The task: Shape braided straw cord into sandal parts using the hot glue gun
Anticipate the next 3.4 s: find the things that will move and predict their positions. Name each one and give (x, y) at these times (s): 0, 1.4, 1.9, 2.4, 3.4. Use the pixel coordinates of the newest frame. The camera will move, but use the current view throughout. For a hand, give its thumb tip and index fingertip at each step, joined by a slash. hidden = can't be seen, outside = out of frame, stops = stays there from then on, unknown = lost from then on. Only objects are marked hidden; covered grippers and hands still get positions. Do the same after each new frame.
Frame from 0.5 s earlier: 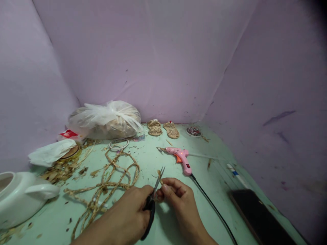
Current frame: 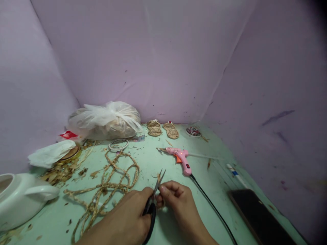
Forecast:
black-handled scissors: (154, 197) (98, 156) (92, 163) stops
braided straw cord: (111, 186) (112, 187) (121, 177) (119, 173) (109, 184)
left hand: (147, 216)/(155, 209) (96, 160)/(94, 167) unknown
right hand: (159, 186)/(159, 191) (141, 241)/(133, 244) (145, 223)/(147, 223) (163, 180)/(155, 186) (169, 175)/(164, 177)

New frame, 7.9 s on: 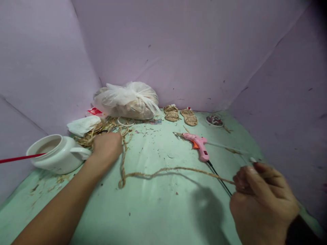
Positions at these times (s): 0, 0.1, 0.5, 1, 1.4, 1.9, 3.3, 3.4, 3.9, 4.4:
braided straw cord: (123, 174) (121, 180) (128, 166) (121, 183) (137, 171) (121, 141) (127, 155) (129, 154) (123, 152) (115, 140)
left hand: (116, 144)/(118, 145) (113, 149)/(115, 151) (161, 178)/(162, 178) (118, 170)/(126, 173) (125, 158)/(129, 162) (112, 131)/(119, 133) (114, 121)/(111, 131) (111, 118)/(109, 129) (107, 118)/(106, 125) (148, 153)/(145, 156)
right hand: (245, 166)/(257, 165) (235, 164)/(245, 163) (223, 164)/(226, 160) (173, 177)/(167, 172) (143, 174)/(136, 171) (188, 161)/(198, 179) (154, 188)/(159, 208) (160, 187)/(163, 200) (176, 199)/(169, 200) (188, 170)/(179, 164)

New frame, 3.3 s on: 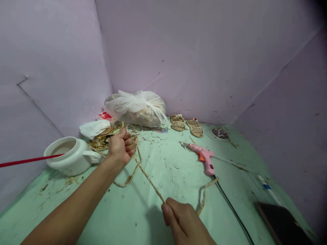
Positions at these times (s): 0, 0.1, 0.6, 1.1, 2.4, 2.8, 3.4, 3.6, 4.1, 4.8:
braided straw cord: (138, 164) (140, 163) (134, 160) (127, 148) hidden (117, 166) (125, 170) (126, 169) (127, 169) (128, 166)
pink hot glue gun: (204, 155) (204, 155) (204, 155) (204, 155) (205, 141) (206, 144) stops
left hand: (126, 128)/(124, 139) (124, 126)/(122, 136) (120, 125)/(119, 132) (158, 164)/(154, 165) unknown
right hand: (164, 201)/(168, 222) (170, 200)/(171, 214) (184, 214)/(176, 215) (197, 184)/(188, 177) (202, 151)/(200, 152) (186, 152)/(183, 153) (218, 188)/(214, 178) (210, 184)/(205, 182) (208, 191)/(200, 190) (235, 178)/(212, 171)

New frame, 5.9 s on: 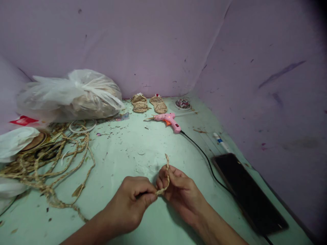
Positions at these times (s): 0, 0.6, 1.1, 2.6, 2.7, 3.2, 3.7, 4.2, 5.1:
braided straw cord: (51, 194) (44, 200) (46, 200) (35, 192) (37, 191) (39, 193) (48, 192) (45, 188) (34, 193)
left hand: (154, 193)/(154, 204) (137, 177)/(141, 179) (140, 176)/(144, 180) (137, 183)/(144, 188) (141, 181)/(145, 186) (141, 179)/(142, 181) (137, 167)/(141, 174) (128, 184)/(131, 192) (127, 180)/(130, 182)
right hand: (166, 169)/(166, 175) (164, 173)/(154, 168) (156, 170)/(158, 176) (162, 187)/(169, 186) (163, 180)/(169, 180) (155, 190)/(156, 163) (154, 187)/(150, 185) (156, 181)/(156, 181) (163, 199)/(165, 204)

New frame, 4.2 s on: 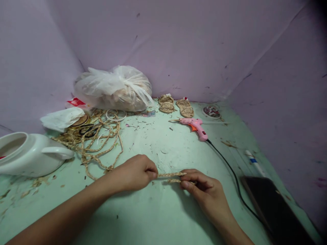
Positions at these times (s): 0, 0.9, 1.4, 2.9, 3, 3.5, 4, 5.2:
braided straw cord: (92, 159) (88, 160) (87, 167) (87, 162) (86, 162) (87, 161) (88, 158) (90, 160)
left hand: (153, 176)/(154, 184) (155, 172)/(157, 175) (157, 198)/(156, 202) (180, 191)/(173, 187) (178, 190)/(172, 188) (173, 191)/(169, 190) (169, 191)/(168, 189) (155, 189)/(164, 193)
right hand: (181, 182)/(181, 182) (188, 201)/(189, 207) (192, 181)/(190, 184) (190, 174)/(188, 177) (188, 174)/(186, 178) (181, 178)/(182, 180) (180, 189)/(172, 183) (184, 182)/(179, 174)

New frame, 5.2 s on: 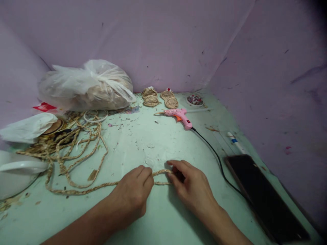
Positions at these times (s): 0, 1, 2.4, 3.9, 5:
left hand: (142, 185)/(152, 187) (148, 184)/(153, 178) (153, 182)/(153, 187) (150, 169)/(150, 174) (151, 173)/(155, 176)
right hand: (171, 173)/(166, 167) (169, 176)/(168, 175) (166, 176)/(165, 171) (176, 161)/(178, 159) (177, 161)/(180, 161)

